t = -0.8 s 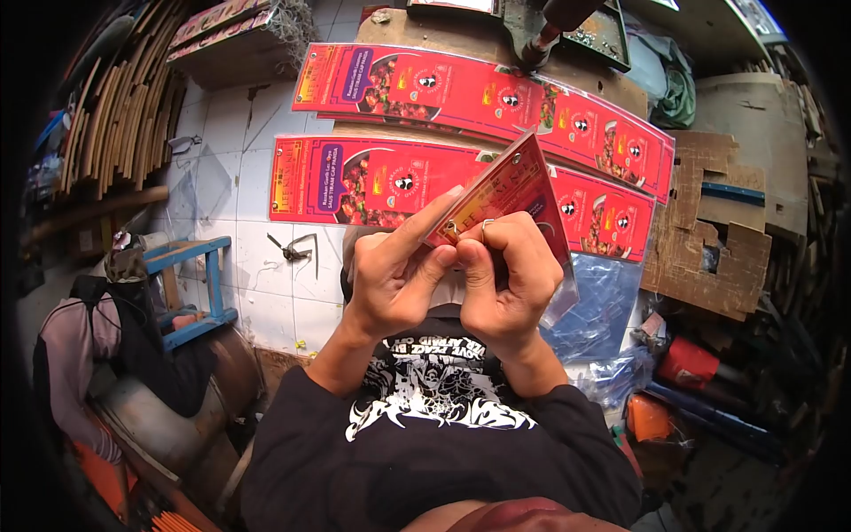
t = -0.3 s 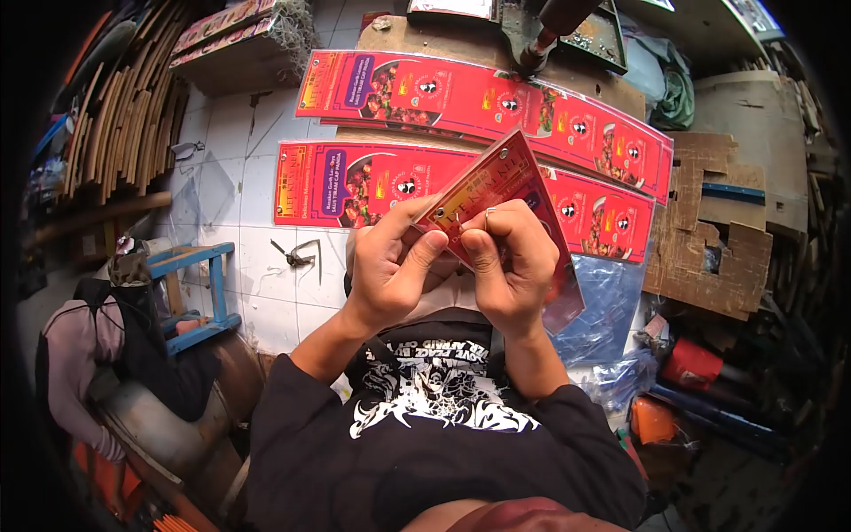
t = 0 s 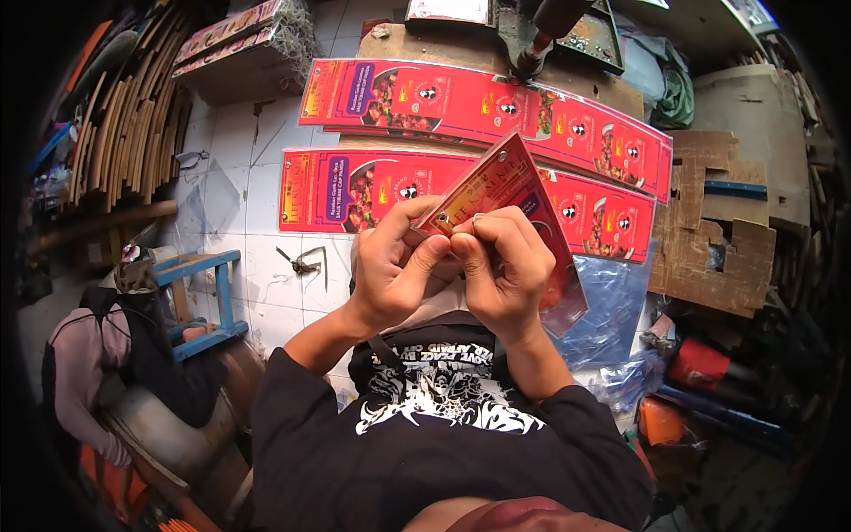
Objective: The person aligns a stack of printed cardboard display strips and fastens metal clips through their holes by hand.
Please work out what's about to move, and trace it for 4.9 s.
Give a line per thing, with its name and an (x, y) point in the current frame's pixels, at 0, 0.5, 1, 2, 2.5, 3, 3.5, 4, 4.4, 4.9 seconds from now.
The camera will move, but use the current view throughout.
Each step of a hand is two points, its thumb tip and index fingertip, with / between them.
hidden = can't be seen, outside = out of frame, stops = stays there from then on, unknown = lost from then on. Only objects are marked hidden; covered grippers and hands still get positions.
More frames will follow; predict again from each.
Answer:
red printed cardboard display strip with grey back: (523, 219) (524, 225) (522, 230) (505, 239) (475, 339) (447, 343) (445, 342) (447, 337) (450, 333) (436, 341)
small metal wire clip: (476, 219) (466, 236) (494, 222) (556, 198) (535, 307) (473, 285) (471, 278) (464, 276) (462, 256) (438, 265)
left hand: (441, 237)/(443, 199) (441, 252)/(442, 197) (438, 242)/(432, 212) (429, 243)/(428, 214) (414, 265)/(441, 258) (420, 284)/(440, 272) (426, 282)/(442, 267) (426, 279)/(444, 264) (413, 273)/(427, 250) (382, 299)/(403, 283)
right hand: (456, 235)/(469, 231) (455, 243)/(468, 245) (469, 243)/(481, 238) (534, 205)/(538, 201) (526, 332)/(528, 321) (439, 305)/(459, 289) (444, 294)/(460, 284) (445, 291)/(459, 285) (458, 272)/(460, 270) (443, 276)/(432, 280)

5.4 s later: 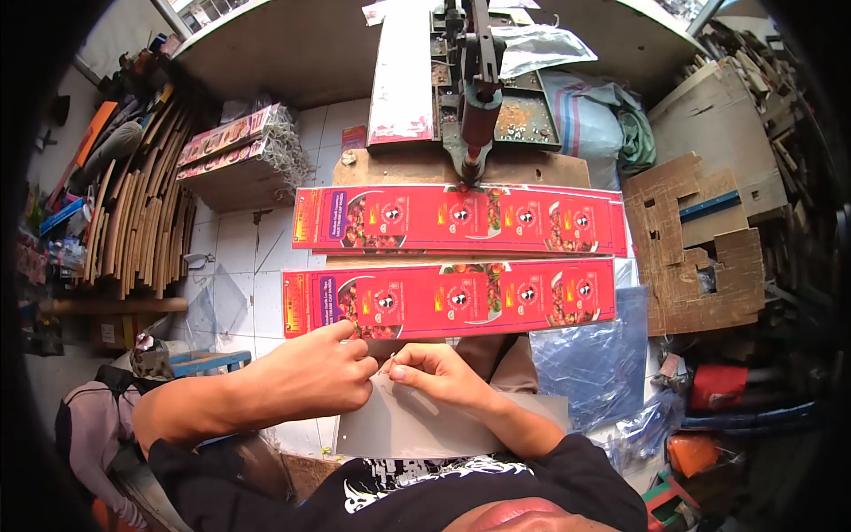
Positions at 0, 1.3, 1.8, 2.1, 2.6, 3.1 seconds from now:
red printed cardboard display strip with grey back: (445, 423) (446, 421) (443, 418) (441, 419) (459, 404) (478, 301)
small metal wire clip: (391, 360) (393, 360) (394, 357) (399, 356) (506, 296) hidden
left hand: (344, 385)/(337, 384) (349, 381)/(343, 372) (327, 365)/(327, 352) (349, 380)/(357, 378) (370, 362)/(374, 360) (302, 290)/(313, 286)
right hand: (393, 372)/(387, 375) (395, 370)/(391, 374) (398, 368)/(393, 373) (405, 361)/(398, 368) (507, 309)/(504, 311) (539, 378)/(553, 369)

